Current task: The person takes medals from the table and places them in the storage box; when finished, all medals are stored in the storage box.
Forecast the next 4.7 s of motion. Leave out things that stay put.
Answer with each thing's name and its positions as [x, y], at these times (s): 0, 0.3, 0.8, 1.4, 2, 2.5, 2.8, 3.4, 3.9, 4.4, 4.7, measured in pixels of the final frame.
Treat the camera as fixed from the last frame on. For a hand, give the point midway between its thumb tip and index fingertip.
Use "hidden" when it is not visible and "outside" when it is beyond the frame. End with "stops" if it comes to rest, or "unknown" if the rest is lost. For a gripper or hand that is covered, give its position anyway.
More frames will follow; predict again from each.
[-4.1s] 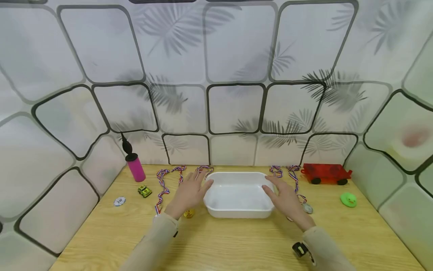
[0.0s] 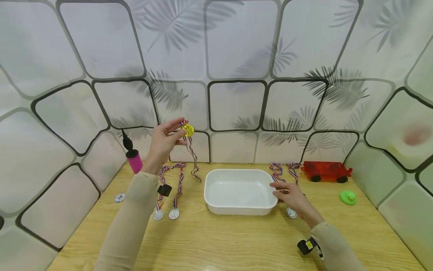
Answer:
gold medal with striped ribbon: [188, 130] [191, 124] [200, 111] [214, 139] [225, 157] [238, 167] [247, 174] [256, 182] [259, 182] [258, 192] [259, 193]
left hand: [185, 124] [188, 118] [197, 106] [213, 133] [225, 151] [238, 161] [248, 168] [257, 176] [258, 177] [256, 187] [256, 189]

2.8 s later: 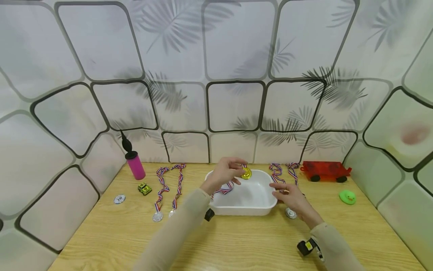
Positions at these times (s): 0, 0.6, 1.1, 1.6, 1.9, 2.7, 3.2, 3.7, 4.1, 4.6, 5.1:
gold medal with striped ribbon: [246, 174] [255, 182] [258, 182] [257, 192] [258, 193] stops
left hand: [247, 168] [256, 176] [258, 177] [256, 188] [256, 189] [254, 185] [243, 176] [215, 174] [196, 175] [183, 184] [175, 198]

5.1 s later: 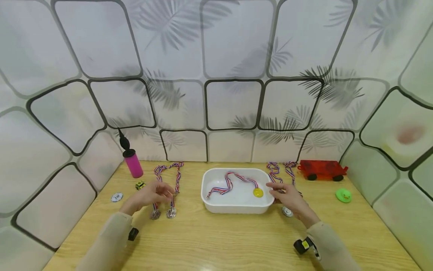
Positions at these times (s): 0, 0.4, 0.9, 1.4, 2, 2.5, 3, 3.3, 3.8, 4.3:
silver medal with striped ribbon: [171, 213] [171, 213] [172, 212] [176, 210] [183, 192] [183, 177] [182, 161] [184, 151] [195, 140] [212, 144]
left hand: [172, 197] [172, 207] [174, 213] [179, 210] [186, 188] [185, 171] [184, 154] [185, 144] [195, 133] [213, 137]

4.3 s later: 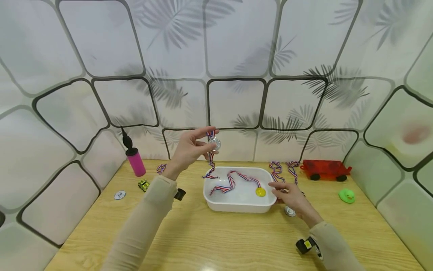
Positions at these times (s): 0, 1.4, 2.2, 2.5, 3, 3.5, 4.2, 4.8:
silver medal with striped ribbon: [214, 144] [236, 172] [246, 180] [247, 183] [249, 189] stops
left hand: [216, 137] [237, 169] [246, 176] [247, 181] [247, 187] [247, 186] [244, 183] [229, 175]

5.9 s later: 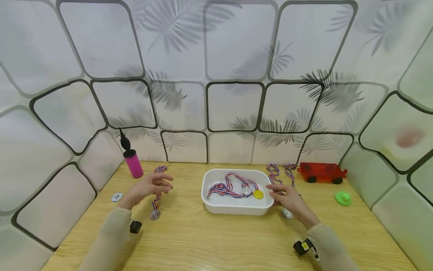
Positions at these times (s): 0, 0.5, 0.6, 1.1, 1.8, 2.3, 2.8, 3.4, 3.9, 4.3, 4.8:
silver medal with striped ribbon: [155, 215] [155, 215] [155, 215] [155, 215] [159, 212] [165, 204] [174, 190] [178, 169] [182, 157] [187, 148] [197, 139]
left hand: [171, 183] [160, 193] [159, 196] [156, 209] [159, 212] [167, 204] [176, 187] [179, 163] [181, 151] [187, 142] [198, 132]

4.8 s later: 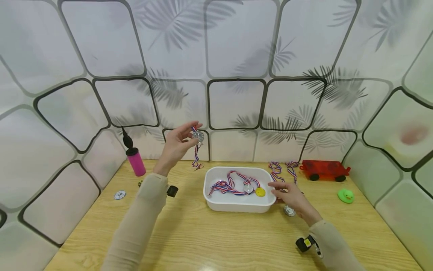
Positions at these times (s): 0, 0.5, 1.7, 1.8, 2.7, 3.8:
silver medal with striped ribbon: [198, 137] [212, 141] [224, 172] [225, 173] [235, 184] [240, 190]
left hand: [199, 130] [212, 135] [226, 168] [227, 170] [234, 182] [237, 185]

